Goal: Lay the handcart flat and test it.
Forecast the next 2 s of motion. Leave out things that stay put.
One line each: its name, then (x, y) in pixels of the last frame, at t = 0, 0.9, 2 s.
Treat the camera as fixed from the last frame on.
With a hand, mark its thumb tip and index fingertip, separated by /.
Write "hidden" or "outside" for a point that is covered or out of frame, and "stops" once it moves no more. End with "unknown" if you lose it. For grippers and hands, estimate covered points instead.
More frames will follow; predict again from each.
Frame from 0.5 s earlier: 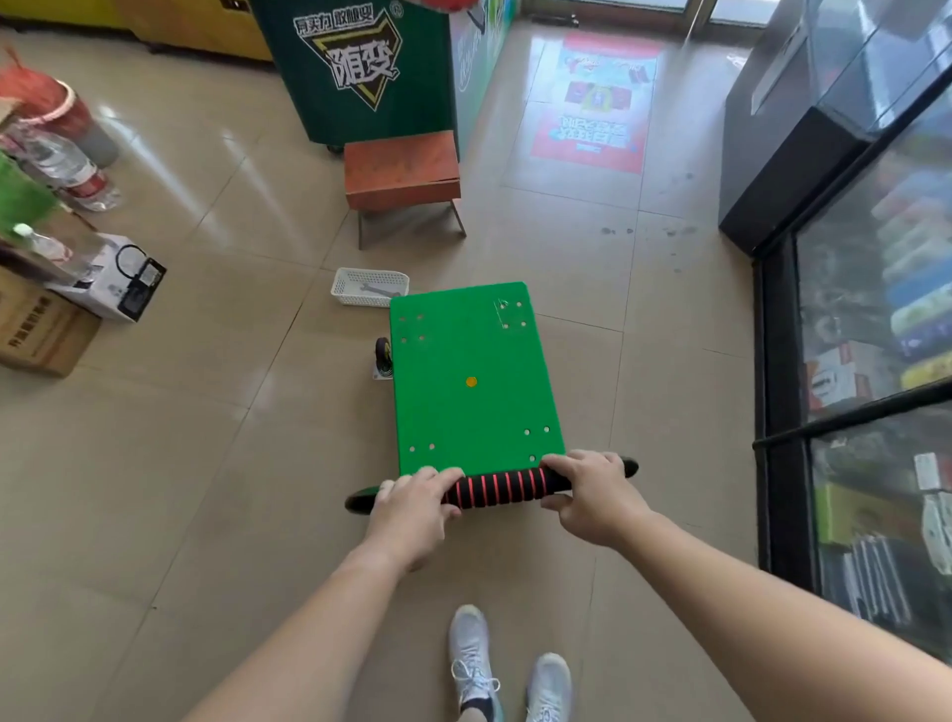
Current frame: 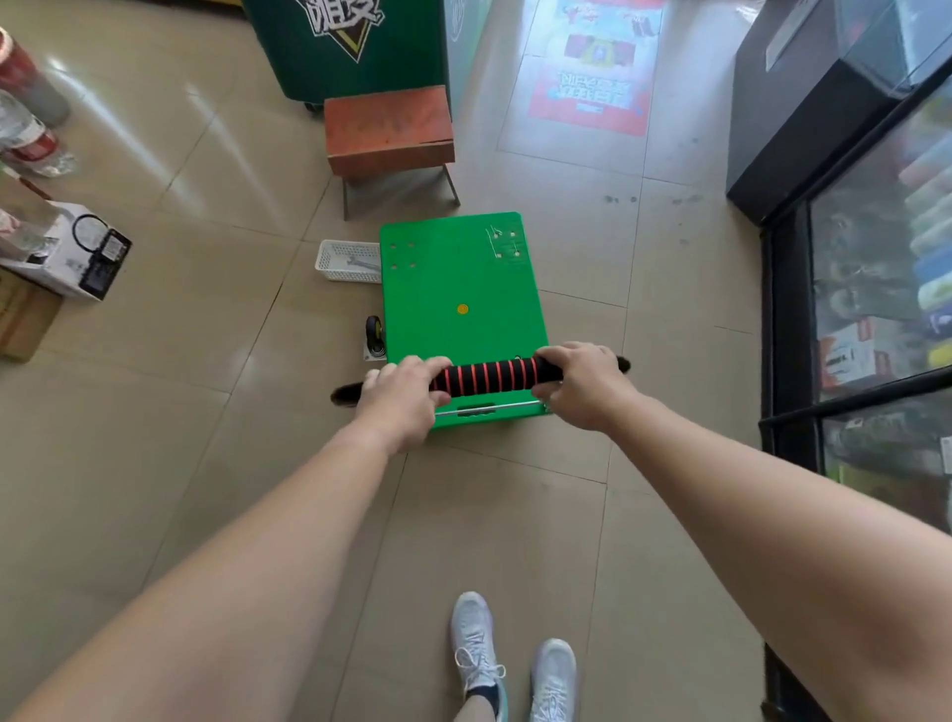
green handcart with black and red handle: (463, 310) (513, 522) (488, 397)
left hand: (442, 388)/(450, 361) outside/(497, 684) (464, 538)/(467, 495)
right hand: (537, 382)/(533, 365) outside/(600, 685) (570, 534)/(565, 513)

